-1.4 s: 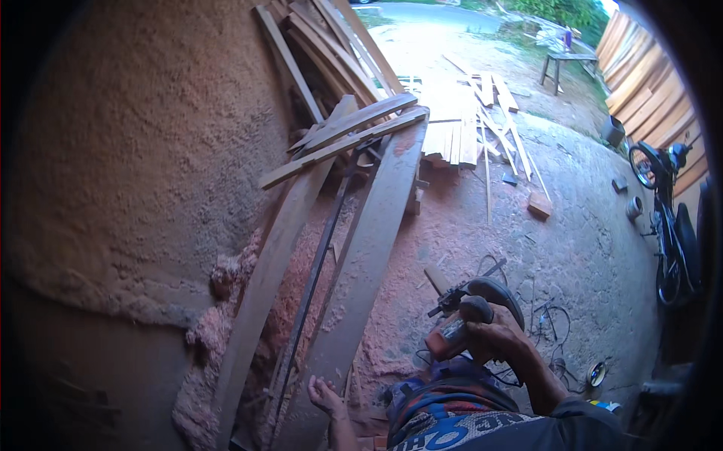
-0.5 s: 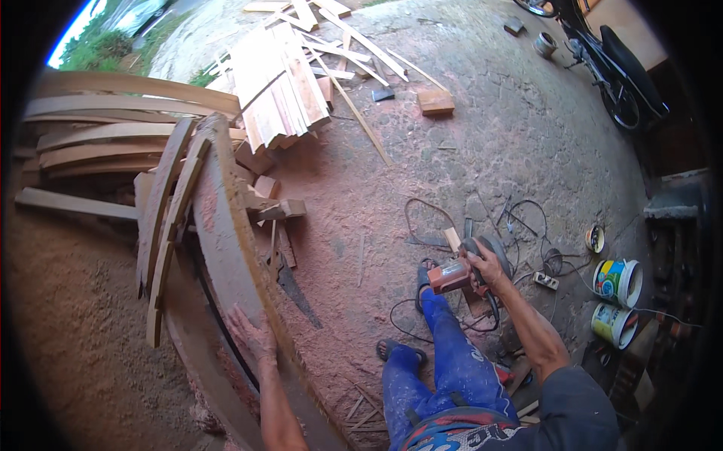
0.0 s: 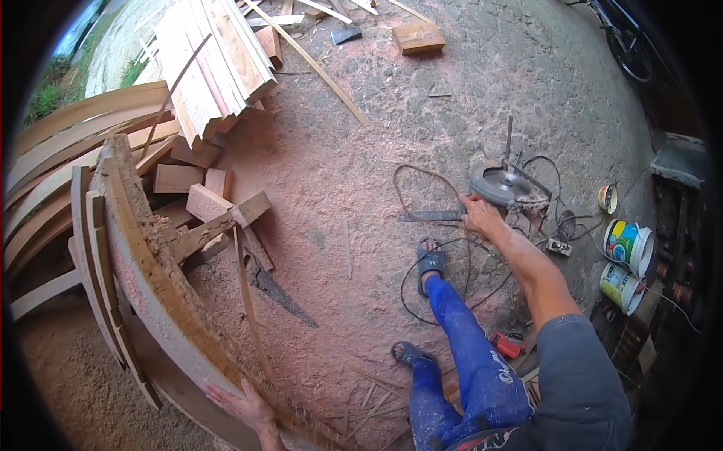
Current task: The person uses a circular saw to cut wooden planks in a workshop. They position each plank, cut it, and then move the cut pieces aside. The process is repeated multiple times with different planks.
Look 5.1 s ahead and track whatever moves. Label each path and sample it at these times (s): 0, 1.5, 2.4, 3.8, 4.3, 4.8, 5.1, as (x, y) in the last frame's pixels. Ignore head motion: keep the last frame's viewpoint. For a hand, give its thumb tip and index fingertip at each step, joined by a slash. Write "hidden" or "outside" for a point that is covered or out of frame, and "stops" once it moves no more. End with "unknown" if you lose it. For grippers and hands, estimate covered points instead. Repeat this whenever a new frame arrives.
orange-edged wooden plank: (239, 39) (239, 39) (239, 39) (234, 32) (209, 14) (82, 64) hidden
right hand: (467, 216)/(463, 197) (422, 218)/(420, 202) (437, 201)/(436, 196) (261, 70)/(289, 79) (244, 41)/(276, 47) unknown

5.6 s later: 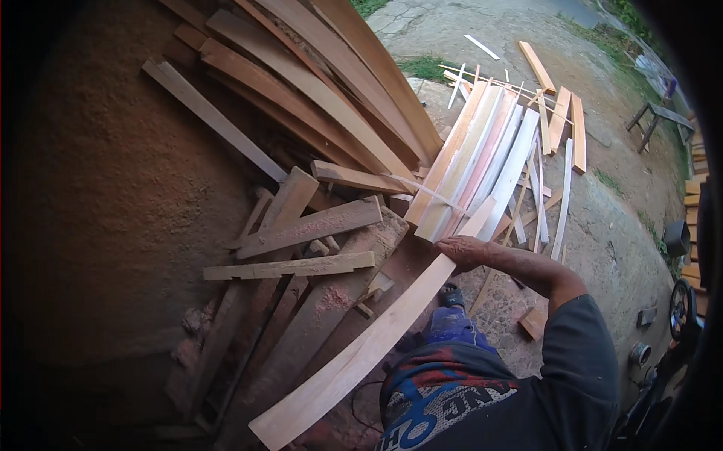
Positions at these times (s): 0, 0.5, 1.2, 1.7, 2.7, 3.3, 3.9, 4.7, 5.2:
orange-edged wooden plank: (395, 319) (287, 390) (325, 375) (280, 402) (243, 419) (236, 413) (249, 418) stops
pale wooden plank: (511, 169) (511, 169) (511, 169) (511, 169) (511, 169) (511, 169) (511, 169) (511, 169) (504, 185)
left hand: (291, 417)/(270, 393) (295, 387)/(299, 367) (328, 372)/(344, 350) (302, 392)/(311, 374) (285, 395)/(299, 380) (277, 404)/(286, 397) (317, 329)/(298, 322) (336, 332)/(311, 324) (338, 331)/(311, 323)
right hand: (453, 274)/(439, 251) (404, 307)/(402, 311) (495, 229)/(486, 232) (384, 287)/(402, 270) (324, 359)/(295, 362) (306, 380)/(282, 376) (427, 318)/(433, 308) (479, 256)/(481, 267) (490, 241)/(485, 257)

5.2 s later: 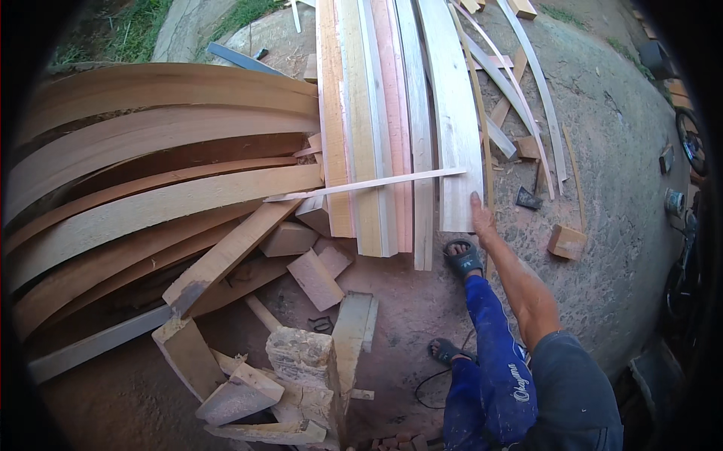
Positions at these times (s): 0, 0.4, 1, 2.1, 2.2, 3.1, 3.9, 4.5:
pale wooden plank: (455, 107) (526, 187) outside outside (281, 430) (250, 353) (339, 309) (339, 309)
left hand: (352, 450)/(323, 449) (358, 430)/(323, 425) outside outside outside/(318, 442) (398, 447)/(397, 438) (481, 411)/(481, 401) (490, 387)/(491, 378)
right hand: (472, 192)/(472, 206) (498, 306)/(485, 308) outside/(408, 442) outside outside (230, 392)/(226, 371) outside (419, 403)/(418, 401)

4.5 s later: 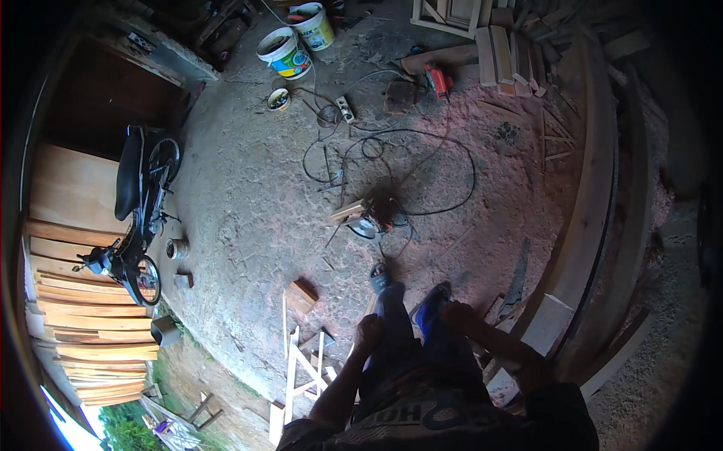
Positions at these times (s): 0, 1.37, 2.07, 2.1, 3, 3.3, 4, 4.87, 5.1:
pale plank with dark knots: outside outside outside outside outside outside outside outside (436, 448)
left hand: (379, 319)/(377, 323) (367, 256)/(367, 254) (393, 359)/(407, 361) (395, 356)/(410, 359) (368, 416)/(370, 399) (376, 443)/(390, 430) outside outside (510, 437)/(502, 425)
right hand: (444, 316)/(445, 313) (332, 362)/(327, 356) (341, 333)/(339, 342) (341, 337)/(340, 345) (336, 399)/(349, 387) (345, 418)/(362, 414) (338, 416)/(353, 410) outside outside/(291, 447)

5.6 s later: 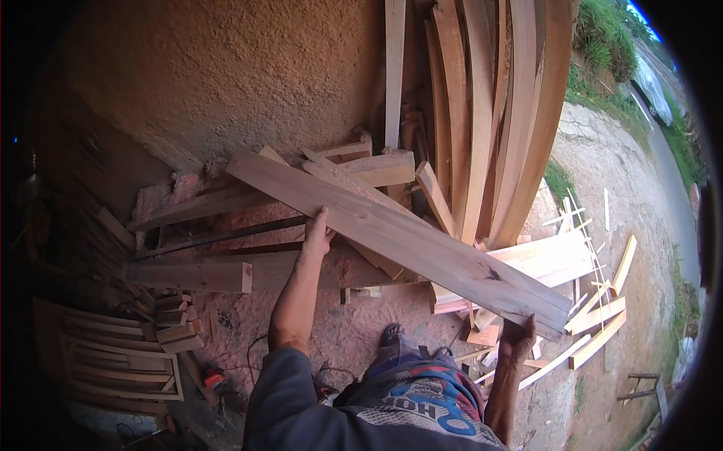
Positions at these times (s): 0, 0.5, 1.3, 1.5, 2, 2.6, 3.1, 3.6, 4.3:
pale plank with dark knots: (401, 242) (391, 224) (439, 254) stops
yellow-edged wooden plank: (535, 275) (535, 275) (535, 275) (519, 270) (537, 280) (551, 339) (530, 374) (517, 353) (448, 388)
left hand: (325, 204)/(327, 207) (320, 199)/(328, 205) (336, 288)/(328, 279) (335, 290)/(323, 281) (328, 287)/(316, 278) (381, 304)/(379, 295) (500, 385)/(493, 398) (488, 366)/(477, 368) (392, 429)/(379, 396)
right hand: (535, 317)/(530, 302) (451, 337)/(447, 343) (442, 315)/(437, 320) (441, 295)/(440, 304) (458, 313)/(453, 315) (497, 382)/(484, 372) (472, 408)/(466, 400) (498, 378)/(481, 363) (495, 353)/(487, 342)

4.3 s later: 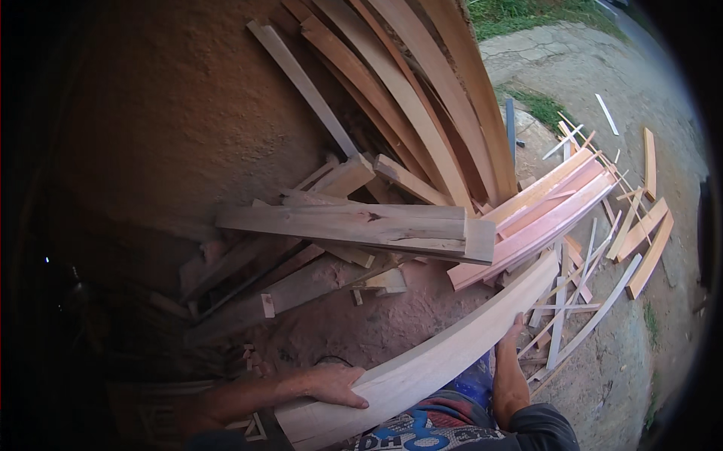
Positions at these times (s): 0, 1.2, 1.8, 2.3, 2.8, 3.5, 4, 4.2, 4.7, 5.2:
yellow-edged wooden plank: (435, 361) (355, 244) (289, 224) (286, 221) (287, 224) (287, 224) (287, 224) hidden hidden hidden
left hand: (366, 406)/(363, 378) (327, 229)/(320, 232) (261, 220)/(239, 227) (270, 216)/(260, 227) (356, 304)/(360, 302) (382, 392)/(384, 394) (420, 374)/(428, 370) (405, 354)/(418, 362) (401, 373)/(413, 381) (401, 383)/(411, 391)
right hand: (522, 311)/(511, 301) (520, 284)/(525, 262) (370, 229)/(370, 224) (392, 243)/(380, 195) (354, 276)/(346, 250) (345, 334)/(342, 331) (361, 350)/(363, 350) (374, 354)/(375, 354) (392, 374)/(401, 374) (397, 376)/(399, 384)

